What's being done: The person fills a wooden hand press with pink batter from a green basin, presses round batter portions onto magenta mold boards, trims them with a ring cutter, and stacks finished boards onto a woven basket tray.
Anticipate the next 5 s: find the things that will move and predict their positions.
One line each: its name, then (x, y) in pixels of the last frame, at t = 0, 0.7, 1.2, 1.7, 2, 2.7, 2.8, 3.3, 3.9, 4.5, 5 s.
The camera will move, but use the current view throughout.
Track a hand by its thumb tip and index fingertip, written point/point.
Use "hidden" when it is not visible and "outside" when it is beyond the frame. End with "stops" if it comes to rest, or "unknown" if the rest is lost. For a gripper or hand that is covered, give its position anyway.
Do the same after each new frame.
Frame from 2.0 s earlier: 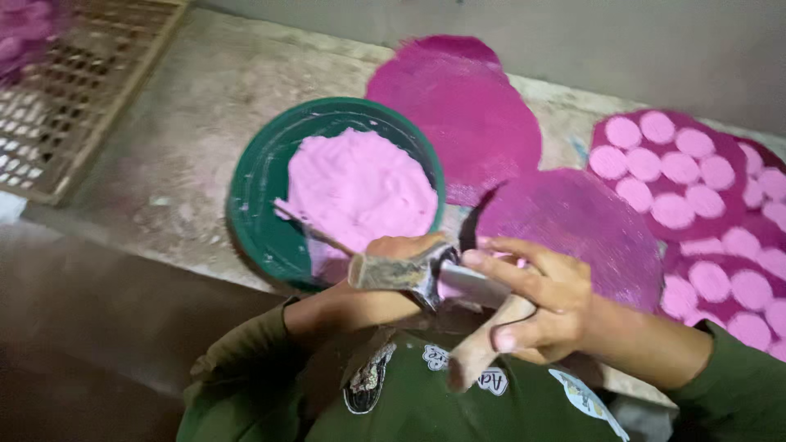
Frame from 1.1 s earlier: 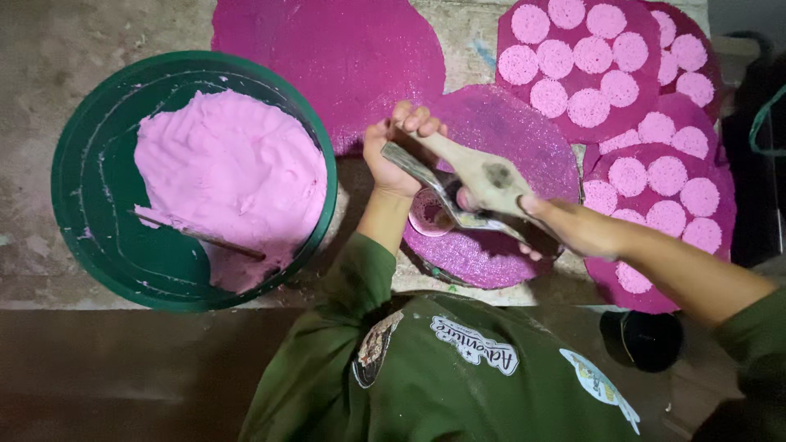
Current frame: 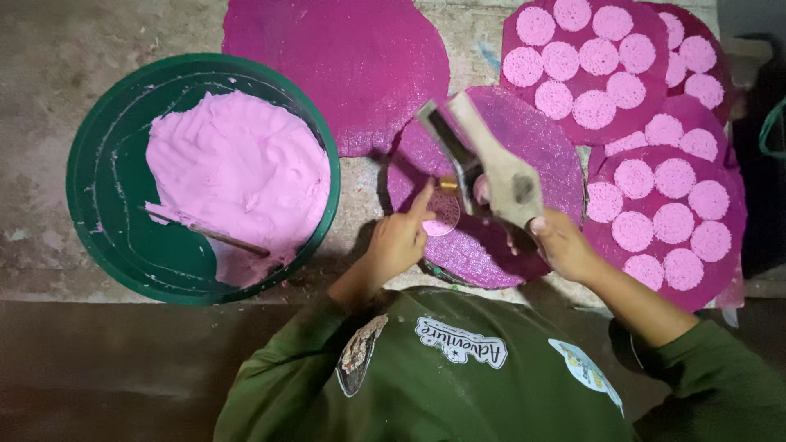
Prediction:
wooden hand press: (494, 182) (560, 205) (587, 222) (617, 251) (624, 250) (494, 197) (485, 180) (468, 180) (452, 175) (465, 159) (540, 158)
white ring cutter: (438, 212) (438, 212) (438, 212) (480, 227) (450, 191) stops
round magenta mold board: (484, 187) (485, 187) (494, 173) stops
left hand: (418, 227)/(422, 183) (408, 179)/(393, 149) (439, 241)/(416, 189) (471, 254)/(470, 182) (449, 220)/(433, 145) (396, 105)/(428, 115) (391, 107)/(409, 118) (384, 126)/(395, 137) (374, 113)/(383, 126) (385, 96)/(397, 108) (441, 225)/(439, 160)
right hand: (537, 223)/(512, 235) (588, 264)/(549, 226) (607, 283)/(554, 242) (627, 317)/(574, 266) (634, 313)/(574, 269) (536, 202)/(522, 247) (528, 190)/(527, 236) (498, 193)/(513, 224) (481, 196)/(494, 220) (491, 179)/(504, 188) (573, 222)/(534, 207)

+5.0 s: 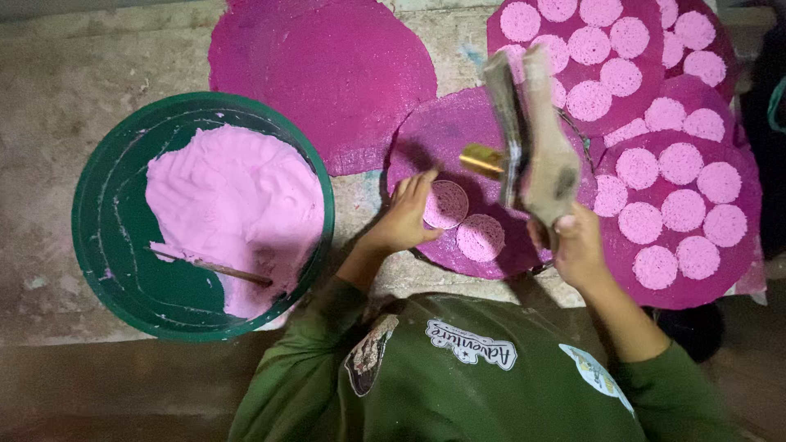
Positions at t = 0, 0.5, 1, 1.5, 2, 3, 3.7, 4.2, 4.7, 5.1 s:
wooden hand press: (534, 160) (613, 187) (451, 350) (275, 329) (169, 239) (169, 241) (239, 247) (157, 218) (172, 211) (234, 237)
white ring cutter: (445, 204) (439, 148) stops
wooden spatula stick: (214, 265) (214, 265) (214, 265) (214, 265) (214, 265) (334, 246) (249, 266) (237, 254) (262, 229) (234, 261)
left hand: (443, 232)/(435, 167) (447, 184)/(435, 102) (450, 344)/(472, 325) (251, 366)/(281, 298) (205, 283)/(208, 270) (209, 250)/(184, 236) (276, 250)/(254, 217) (189, 218)/(147, 196) (196, 219)/(131, 187) (262, 244)/(226, 202)
right hand: (574, 224)/(534, 208) (609, 242)/(579, 244) (515, 357)/(524, 297) (457, 363)/(470, 324) (239, 200)/(194, 157) (381, 243)/(382, 238) (280, 266)/(270, 252) (266, 262)/(235, 239) (286, 235)/(277, 215) (268, 255)/(261, 246)

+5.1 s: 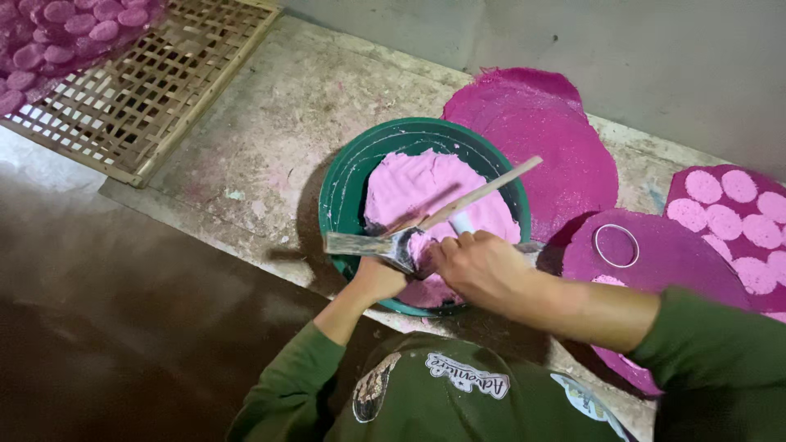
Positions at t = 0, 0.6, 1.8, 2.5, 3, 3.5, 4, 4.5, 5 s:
wooden hand press: (411, 236) (388, 216) (433, 210) (545, 327) (699, 346) (776, 403) (784, 387) (654, 343) (643, 315)
white ring cutter: (615, 246) (615, 246) (615, 246) (615, 246) (615, 246) (615, 246) (572, 288) (576, 299) (576, 299)
wooden spatula stick: (432, 252) (440, 233) hidden (393, 251) stops
round magenta mold board: (655, 289) (655, 289) (655, 289) (655, 289) (651, 299) (617, 308) (642, 306) stops
left hand: (429, 252)/(423, 206) (394, 226)/(388, 202) (415, 261)/(434, 243) (521, 345)/(541, 306) (595, 249)/(607, 213) (531, 295)/(535, 277) (549, 318)/(558, 308) (584, 255)/(600, 241) (581, 242)/(594, 224)
right hand: (457, 261)/(453, 251) (495, 258)/(478, 240) (499, 177)/(490, 140) (591, 377)/(625, 329) (671, 435)/(672, 371) outside/(728, 409) outside/(720, 378) (702, 420)/(631, 382) (711, 361)/(666, 380)

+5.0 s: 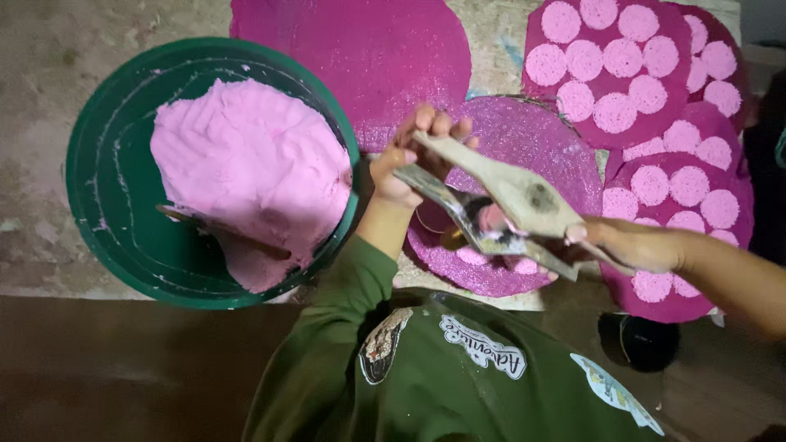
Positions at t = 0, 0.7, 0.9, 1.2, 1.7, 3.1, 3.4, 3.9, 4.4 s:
wooden hand press: (501, 206) (462, 198) (476, 185) (457, 182) (474, 176) (651, 231) (631, 257) (640, 246) (627, 255)
white ring cutter: (436, 212) (436, 212) (436, 212) (436, 212) (436, 212) (456, 151) (449, 141) (427, 185) (442, 208)
left hand: (415, 155)/(423, 128) (367, 141)/(379, 136) (380, 123)/(395, 123) (364, 109)/(381, 113) (383, 113)/(400, 112) (454, 167)/(443, 98) (420, 144)/(412, 122) (421, 229)/(413, 195) (437, 239)/(442, 225)
right hand: (569, 228)/(543, 250) (504, 213)/(511, 251) (510, 205)/(516, 218) (491, 209)/(487, 204) (511, 201)/(513, 212) (642, 285)/(611, 258) (614, 303)/(589, 276) (619, 294)/(598, 260) (612, 306)/(587, 272)

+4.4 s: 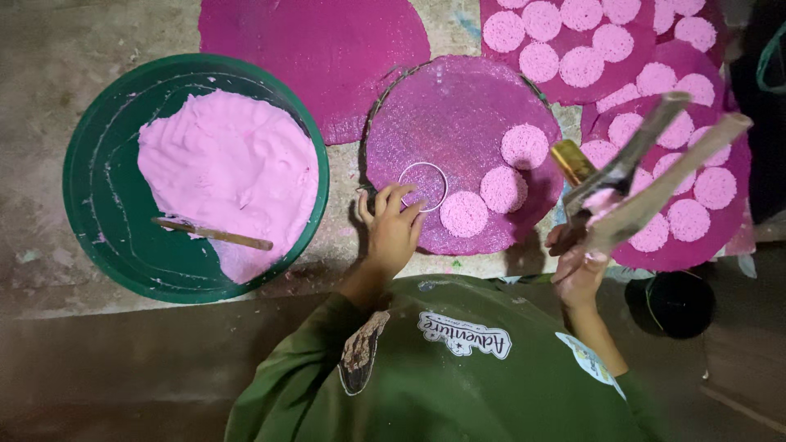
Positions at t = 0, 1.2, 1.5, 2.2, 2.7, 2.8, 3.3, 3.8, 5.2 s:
wooden hand press: (610, 205) (444, 160) (423, 159) (437, 152) (484, 145) (525, 141) (616, 184) (443, 314) (142, 211)
white ring cutter: (422, 187) (424, 189) (424, 189) (424, 189) (423, 187) (421, 187) (408, 133) stops
wooden spatula stick: (212, 233) (212, 233) (212, 233) (212, 233) (212, 233) (212, 233) (212, 233) (212, 233) (227, 206)
left hand: (422, 218)/(425, 204) (347, 119)/(365, 132) (321, 108)/(342, 126) (339, 106)/(359, 120) (419, 210)/(407, 147) (421, 220)/(414, 159) (417, 164)/(410, 86) (428, 312)/(449, 288) (182, 218)/(180, 217)
right hand: (600, 258)/(576, 229) (471, 172)/(495, 173) (451, 173)/(461, 170) (467, 162)/(478, 163) (532, 187)/(499, 184) (562, 203)/(526, 193) (612, 231)/(583, 220) (503, 324)/(516, 256) (261, 208)/(253, 205)

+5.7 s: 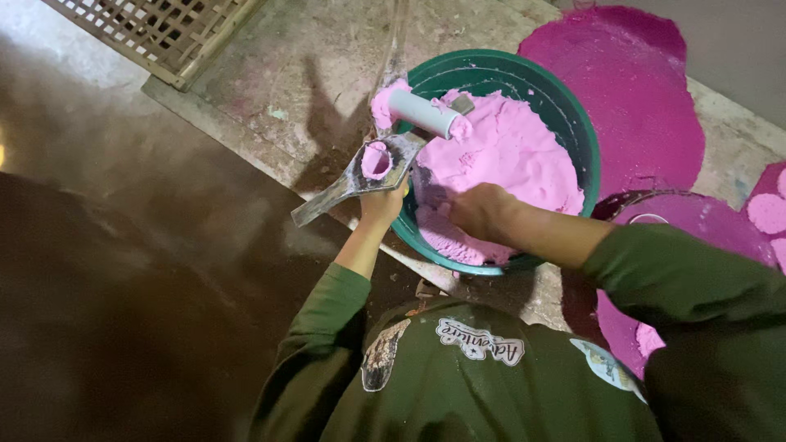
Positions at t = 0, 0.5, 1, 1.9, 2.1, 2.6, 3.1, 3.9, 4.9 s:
wooden hand press: (383, 147) (422, 151) (454, 193) (452, 172) (457, 181) (428, 126) (420, 125) (399, 135) (598, 338)
wooden spatula stick: (440, 203) (527, 220) (492, 209) (505, 176) (495, 190) (480, 203) (523, 168) (478, 195) (540, 228)
left hand: (405, 169)/(404, 171) (445, 166)/(426, 134) (478, 208)/(483, 166) (463, 189)/(471, 139) (465, 196)/(471, 150) (452, 146)/(444, 109) (428, 156)/(429, 138) (396, 175)/(403, 152) (567, 337)/(583, 320)
right hand: (465, 217)/(471, 217) (580, 240)/(554, 227) (512, 222)/(495, 195) (549, 204)/(535, 187) (510, 207)/(510, 193) (499, 221)/(490, 184) (542, 198)/(531, 167) (504, 212)/(492, 186) (643, 380)/(655, 366)

